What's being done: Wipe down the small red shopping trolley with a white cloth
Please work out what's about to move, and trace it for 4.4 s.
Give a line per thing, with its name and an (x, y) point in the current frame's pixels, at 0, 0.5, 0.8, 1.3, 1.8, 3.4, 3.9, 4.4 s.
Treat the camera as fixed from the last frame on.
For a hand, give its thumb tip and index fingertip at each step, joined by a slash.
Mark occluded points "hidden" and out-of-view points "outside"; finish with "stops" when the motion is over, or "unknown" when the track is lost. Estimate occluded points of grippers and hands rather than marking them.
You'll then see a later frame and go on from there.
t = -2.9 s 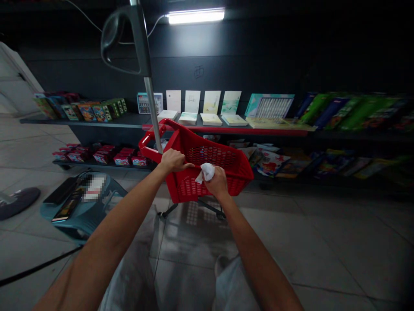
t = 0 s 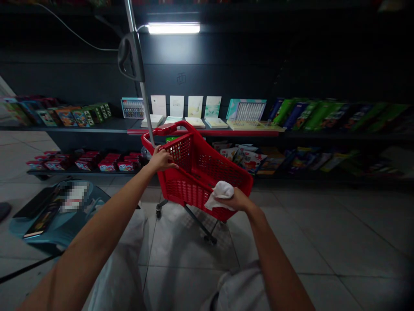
small red shopping trolley: (196, 175) (193, 175) (188, 174) (184, 174) (182, 173) (179, 173) (182, 174) (187, 178)
white cloth: (220, 194) (197, 196) (185, 194) (181, 199) (180, 211) (187, 210) (181, 210) (175, 210)
left hand: (178, 165)/(173, 165) (177, 168)/(167, 151) (172, 174)/(166, 157) (167, 172)/(167, 161) (161, 171)/(165, 162) (165, 191)/(157, 170) (163, 192)/(157, 169) (167, 195)/(162, 172)
right hand: (215, 199)/(217, 194) (192, 201)/(193, 197) (180, 199)/(185, 198) (178, 205)/(180, 201) (181, 215)/(180, 207) (190, 203)/(195, 205) unknown

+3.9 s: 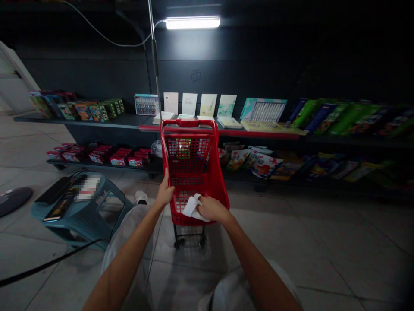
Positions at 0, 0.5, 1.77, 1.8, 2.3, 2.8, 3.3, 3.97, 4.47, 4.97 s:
white cloth: (190, 208) (184, 208) (188, 193) (188, 194) (179, 202) (180, 204) (185, 191) (191, 186) (192, 201) (186, 206)
left hand: (173, 189)/(168, 166) (176, 193)/(172, 169) (170, 188)/(168, 169) (170, 188)/(168, 169) (166, 187)/(168, 174) (166, 187)/(170, 177) (167, 185)/(168, 173) (184, 193)/(189, 181) (189, 196)/(189, 194) (187, 192)/(181, 200)

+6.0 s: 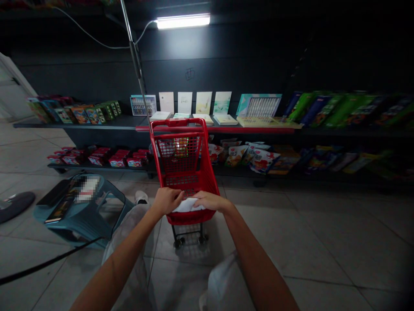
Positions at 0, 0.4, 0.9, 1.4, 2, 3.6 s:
small red shopping trolley: (183, 171) (183, 172) (184, 173) (182, 174) (183, 174) (186, 181)
white cloth: (188, 205) (181, 205) (177, 208) (176, 194) (176, 181) (176, 145)
left hand: (184, 192)/(180, 200) (169, 181)/(164, 166) (162, 163)/(155, 145) (159, 163)/(153, 146) (158, 163)/(152, 146) (160, 168)/(153, 149)
right hand: (195, 208)/(190, 209) (190, 208)/(187, 209) (180, 212)/(184, 212) unknown

